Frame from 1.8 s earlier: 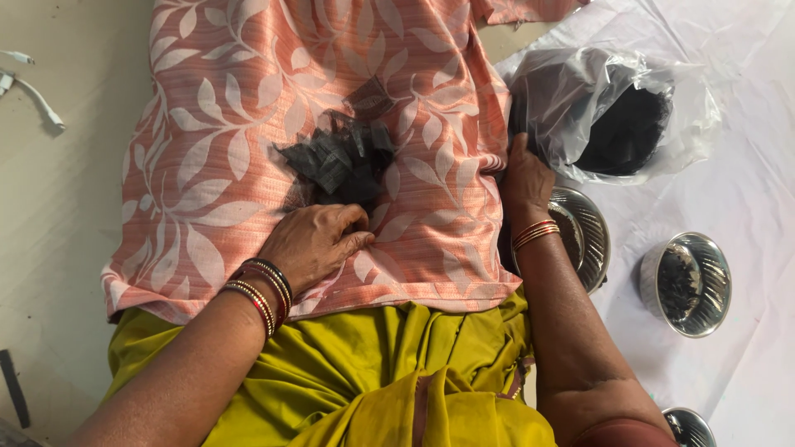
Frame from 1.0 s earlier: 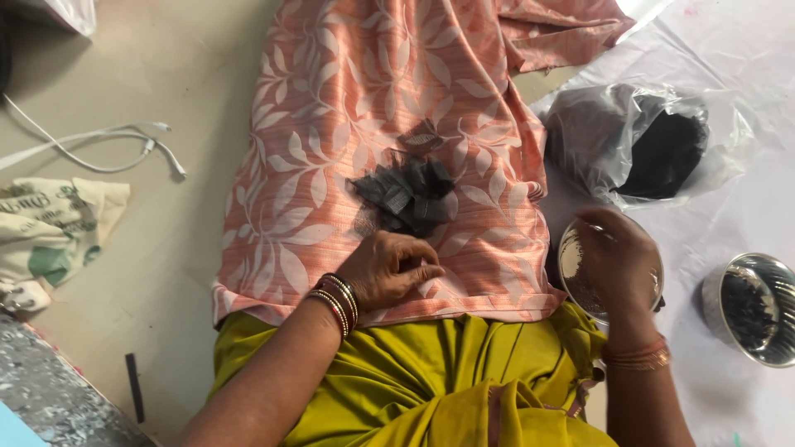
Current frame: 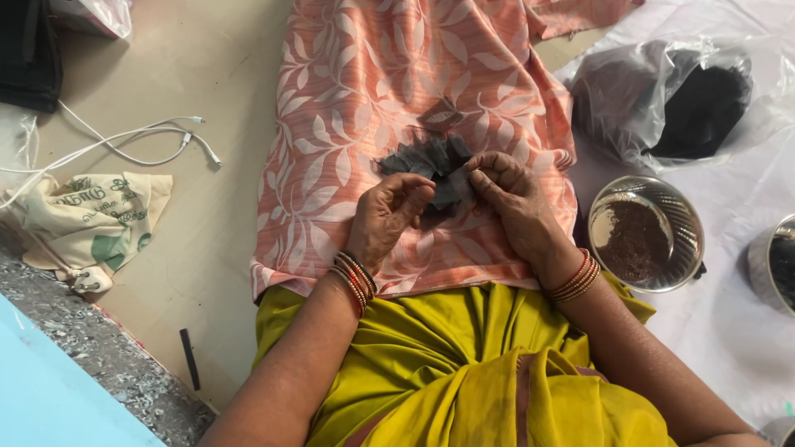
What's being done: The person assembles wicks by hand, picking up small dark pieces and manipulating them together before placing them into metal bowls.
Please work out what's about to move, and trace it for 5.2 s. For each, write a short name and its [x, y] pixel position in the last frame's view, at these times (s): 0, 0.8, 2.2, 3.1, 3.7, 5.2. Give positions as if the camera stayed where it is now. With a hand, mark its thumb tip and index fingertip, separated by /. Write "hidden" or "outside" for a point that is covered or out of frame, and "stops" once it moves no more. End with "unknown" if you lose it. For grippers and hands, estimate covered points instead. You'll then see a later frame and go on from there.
black mesh piece: hidden hidden [467, 207] [440, 226] [453, 234] [463, 244]
black mesh piece: [452, 187] hidden [474, 206] stops
left hand: [423, 189]/[427, 187] [411, 182]/[408, 187] [409, 181]/[395, 163] [429, 198]/[434, 197] [441, 215]/[449, 215] [452, 238]/[470, 228]
right hand: [474, 176]/[468, 171] [484, 177]/[486, 165] [475, 200]/[469, 203] [456, 226]/[455, 209] [641, 215]/[648, 203] [493, 227]/[487, 214]

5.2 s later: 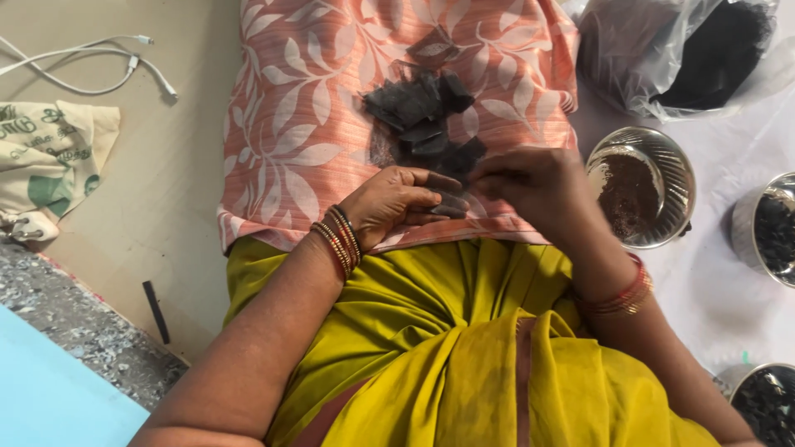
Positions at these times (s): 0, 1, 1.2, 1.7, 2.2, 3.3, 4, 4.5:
left hand: [438, 196]/[458, 186] [441, 202]/[457, 196] [437, 199]/[453, 196] [435, 207]/[456, 198] [438, 202]/[455, 195] [440, 198]/[455, 192] [437, 204]/[437, 190] [437, 194]/[439, 184]
right hand: [484, 185]/[478, 171] [462, 189]/[442, 180] [459, 190]/[442, 181] [532, 168]/[527, 152] [656, 182]/[656, 169] [472, 205]/[470, 188] [457, 205]/[458, 193] [463, 210]/[457, 192]

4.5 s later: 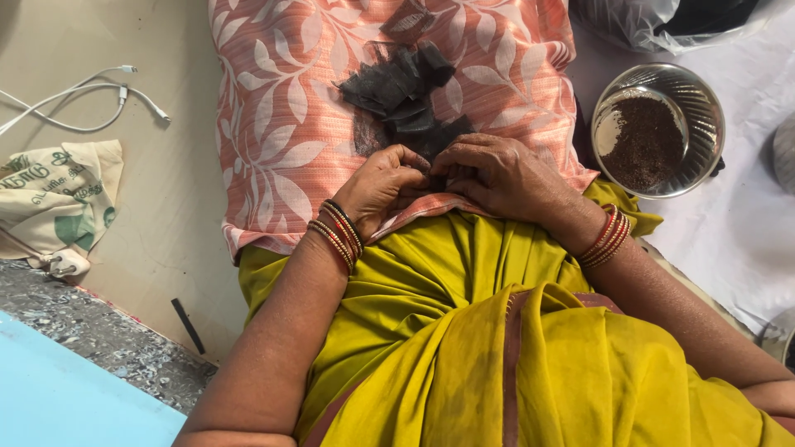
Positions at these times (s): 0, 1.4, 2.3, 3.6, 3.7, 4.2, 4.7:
black mesh piece: [435, 180] [440, 162] [438, 178] [443, 200] [445, 199] [434, 203] [428, 205]
left hand: [426, 175]/[427, 165] [425, 172]/[429, 160] [433, 179]/[434, 172] [446, 200]/[458, 192] [447, 202]/[456, 195] [447, 210]/[456, 199] [441, 206]/[444, 197]
right hand: [450, 190]/[440, 172] [456, 164]/[455, 150] [450, 180]/[447, 162] [457, 204]/[444, 205] [460, 204]/[448, 203] [451, 210]/[446, 210] [446, 214]/[435, 210]

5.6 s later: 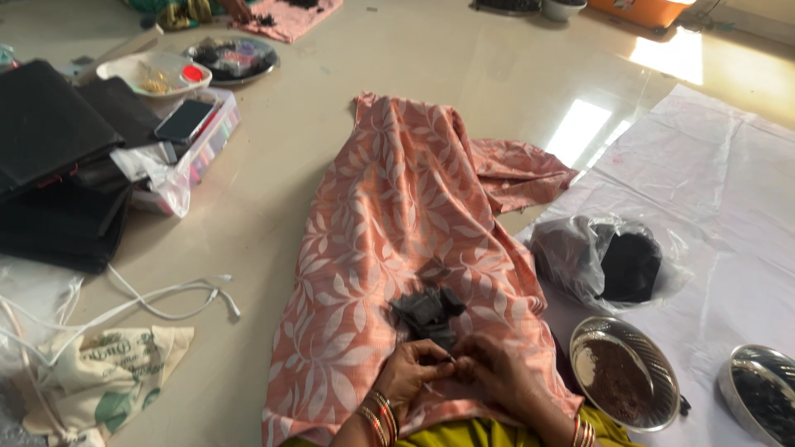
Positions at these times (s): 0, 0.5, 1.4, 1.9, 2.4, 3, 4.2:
black mesh piece: [455, 364] [445, 360] [428, 352] [436, 349] [438, 349] [440, 344] [442, 343]
left hand: [454, 369]/[450, 365] [444, 365]/[444, 363] [424, 345]/[417, 352] [432, 348]/[426, 355] [437, 347]/[428, 355] [437, 339]/[429, 352] [442, 334]/[432, 349]
right hand: [461, 365]/[457, 356] [443, 368]/[445, 377] [437, 359]/[431, 366] [445, 361]/[444, 372] [443, 353]/[440, 368] [440, 375]/[448, 357] [445, 367]/[451, 362]

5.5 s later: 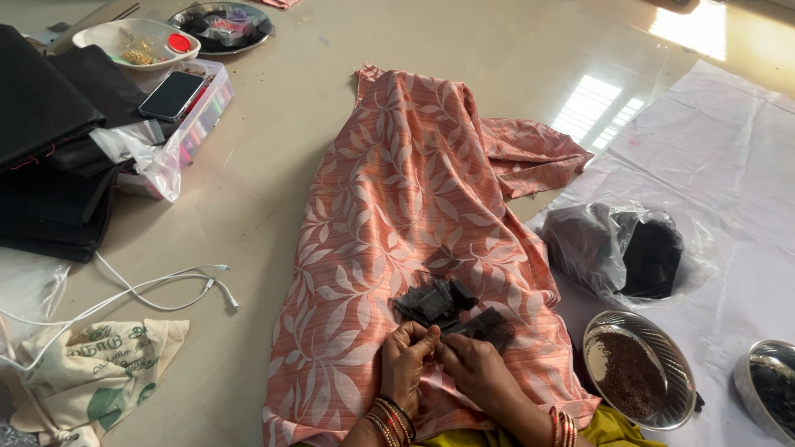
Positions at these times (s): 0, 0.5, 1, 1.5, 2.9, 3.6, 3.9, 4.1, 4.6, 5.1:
black mesh piece: [439, 335] [440, 333] [436, 337] [437, 342] [435, 336] [684, 359] [694, 392] [692, 390] [686, 405] [686, 405]
left hand: [436, 324]/[429, 342] [436, 325]/[428, 341] [433, 321]/[426, 338] [439, 324]/[433, 338] [405, 332]/[405, 338] [398, 310]/[418, 333] [400, 311]/[416, 333] [402, 310]/[418, 333] [409, 310]/[424, 330] [406, 308]/[425, 329]
right hand: [439, 351]/[448, 354] [437, 349]/[438, 350] [437, 366]/[440, 352] [448, 344]/[446, 358] [424, 339]/[427, 330] [665, 357]/[664, 357] [672, 394]/[678, 394] [667, 397]/[672, 390] [737, 421]/[733, 420] [616, 358]/[617, 351]

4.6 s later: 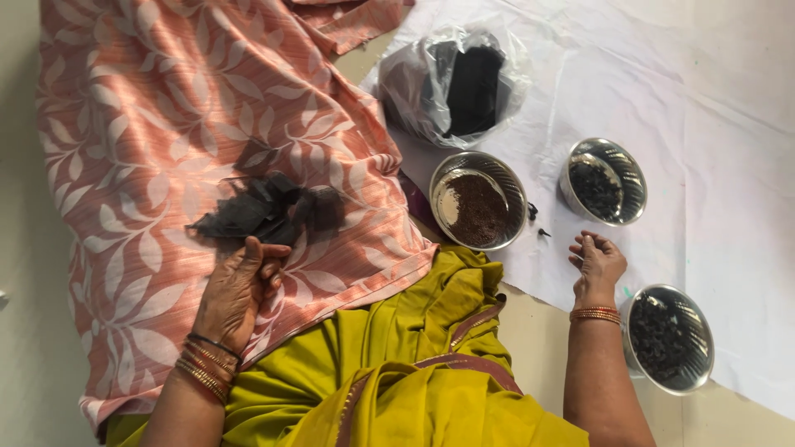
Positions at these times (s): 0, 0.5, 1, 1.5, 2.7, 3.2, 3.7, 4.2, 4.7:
black mesh piece: hidden hidden hidden hidden [300, 226] [304, 223] [317, 228] [301, 240] [306, 232]
left hand: [249, 239]/[281, 254] [233, 243]/[274, 256] [152, 262]/[216, 300] [171, 250]/[226, 287] [265, 241]/[261, 240] [262, 256]/[254, 256] [267, 253]/[275, 251] [297, 250]/[288, 241] [301, 247]/[292, 242]
right hand: [586, 234]/[584, 233] [490, 212]/[490, 206] [300, 230]/[292, 218] [289, 204]/[276, 191] [309, 212]/[308, 201] [313, 226]/[315, 213] [325, 210]/[320, 208] [311, 230]/[306, 210] [317, 233]/[313, 214]

